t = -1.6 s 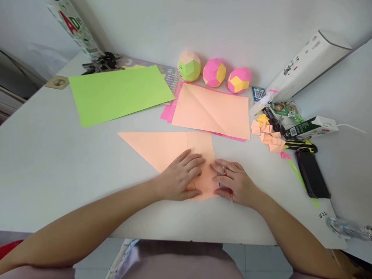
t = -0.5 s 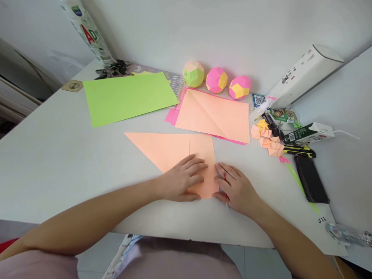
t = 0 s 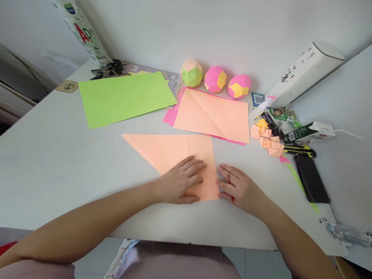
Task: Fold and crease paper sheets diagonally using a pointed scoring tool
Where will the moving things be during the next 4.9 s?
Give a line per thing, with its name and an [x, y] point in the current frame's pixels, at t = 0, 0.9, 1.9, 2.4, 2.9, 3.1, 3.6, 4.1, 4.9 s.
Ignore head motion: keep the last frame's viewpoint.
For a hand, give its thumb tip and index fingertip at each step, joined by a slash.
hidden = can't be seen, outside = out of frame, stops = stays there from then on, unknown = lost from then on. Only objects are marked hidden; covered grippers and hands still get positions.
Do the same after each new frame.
right hand: [219, 189]/[218, 186] [218, 194]/[217, 184] [219, 192]/[217, 183] [218, 195]/[217, 183] [221, 190]/[218, 185] [222, 188]/[219, 185] [219, 191]/[218, 185] [219, 193]/[219, 181] [225, 190]/[224, 177]

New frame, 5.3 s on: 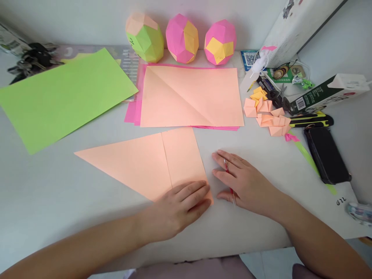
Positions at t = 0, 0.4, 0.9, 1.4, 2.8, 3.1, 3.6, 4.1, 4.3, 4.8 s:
thin red pen-like scoring tool: [230, 181] [230, 188] [227, 188] [227, 188] [227, 189] [227, 191] [229, 193] [230, 243] [209, 242] [202, 230]
left hand: [198, 209]/[212, 201] [199, 207]/[211, 200] [198, 207]/[211, 199] [197, 206]/[211, 198] [195, 207]/[211, 199] [197, 208]/[211, 201] [185, 202]/[178, 211] [184, 202]/[176, 209] stops
right hand: [217, 191]/[215, 178] [218, 184]/[220, 190] [212, 190]/[216, 189] [212, 190]/[213, 187] [211, 194]/[212, 187] [211, 195]/[215, 189] [213, 197]/[210, 186] [218, 238]/[193, 224] [187, 234]/[185, 242] [188, 218]/[192, 227]

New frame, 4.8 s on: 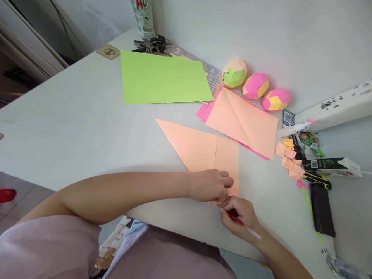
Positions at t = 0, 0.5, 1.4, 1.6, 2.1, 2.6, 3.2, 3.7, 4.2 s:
thin red pen-like scoring tool: [238, 221] [237, 221] [238, 221] [238, 221] [250, 209] [257, 198] [249, 192] [246, 185] [249, 188]
left hand: [216, 197]/[211, 199] [216, 198]/[212, 201] [216, 198]/[212, 201] [216, 198]/[212, 201] [218, 198]/[214, 201] [231, 159]/[225, 165] [216, 151]/[213, 141] [215, 153]/[213, 142] [218, 163]/[213, 151]
right hand: [224, 209]/[229, 216] [224, 207]/[227, 215] [224, 208]/[229, 216] [224, 208]/[229, 215] [232, 202]/[239, 206] [248, 187]/[241, 185] [234, 200]/[234, 186] [230, 192]/[233, 178] [237, 188]/[236, 179]

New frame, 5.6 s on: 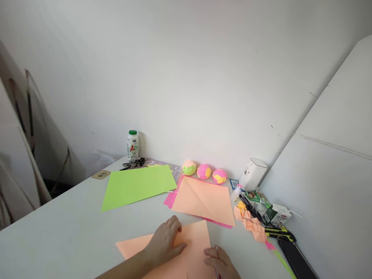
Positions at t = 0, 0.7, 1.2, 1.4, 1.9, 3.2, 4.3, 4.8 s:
large peach paper sheet: [182, 254] [188, 246] [191, 246] [198, 244] [206, 255] [206, 266] outside outside
thin red pen-like scoring tool: [219, 263] [229, 255] [232, 252] [235, 250] [246, 246] [244, 259] [192, 241] [199, 246]
small peach paper strip: hidden [218, 250] [221, 251] [224, 256] [238, 258] [244, 276] hidden [187, 243]
left hand: [180, 241]/[179, 234] [178, 230]/[180, 222] [178, 229]/[182, 223] [175, 230]/[180, 230] [177, 253]/[169, 256] [188, 277]/[198, 246] [183, 273]/[187, 251] outside/[182, 260]
right hand: outside/[204, 264] [222, 252]/[219, 250] [223, 250]/[221, 247] [228, 248]/[225, 244] [242, 248]/[236, 241] [240, 266]/[241, 262] [189, 246]/[184, 250] [194, 246]/[195, 247]

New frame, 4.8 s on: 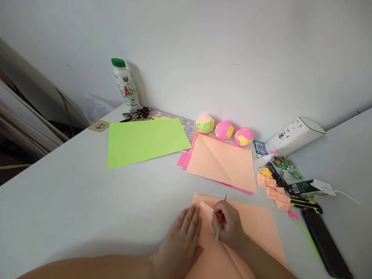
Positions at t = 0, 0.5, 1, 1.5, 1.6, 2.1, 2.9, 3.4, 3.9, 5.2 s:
thin red pen-like scoring tool: [221, 217] [216, 212] [216, 205] [215, 204] [215, 204] [214, 204] [217, 214] [215, 216] [213, 214] [215, 217]
left hand: [204, 245]/[201, 219] [201, 245]/[204, 214] [201, 243]/[200, 211] [201, 243]/[200, 210] [201, 242]/[199, 209] [203, 240]/[198, 209] [204, 242]/[198, 210] [204, 239]/[202, 214] [204, 240]/[204, 222] [204, 247]/[201, 214]
right hand: [215, 215]/[217, 218] [216, 208]/[212, 213] [215, 203]/[206, 205] [214, 203]/[205, 204] [214, 203]/[206, 204] [215, 202]/[206, 203] [212, 207]/[209, 199] [210, 207]/[209, 199] [209, 207]/[206, 195] [208, 212]/[209, 200]

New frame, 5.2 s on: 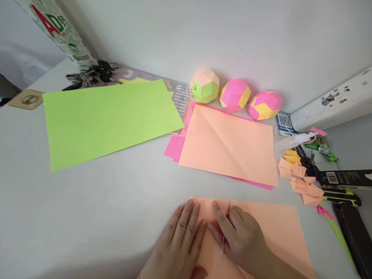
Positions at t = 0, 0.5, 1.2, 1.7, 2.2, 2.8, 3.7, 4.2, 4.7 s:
thin red pen-like scoring tool: [225, 231] [225, 229] [228, 231] [253, 211] [248, 219] [246, 217] [246, 218] [252, 205] [258, 210]
left hand: [209, 262]/[204, 219] [209, 262]/[205, 219] [209, 247]/[212, 224] [209, 236]/[208, 228] [210, 241]/[213, 227] [209, 242]/[213, 227] [210, 244]/[212, 229] [210, 243]/[213, 227] outside/[229, 242]
right hand: [214, 220]/[214, 204] [215, 220]/[215, 204] [226, 215]/[217, 208] [242, 193]/[223, 195] [225, 203]/[232, 214] [224, 201]/[232, 214] [224, 201]/[232, 214] [233, 191]/[238, 199] [242, 193]/[238, 195]

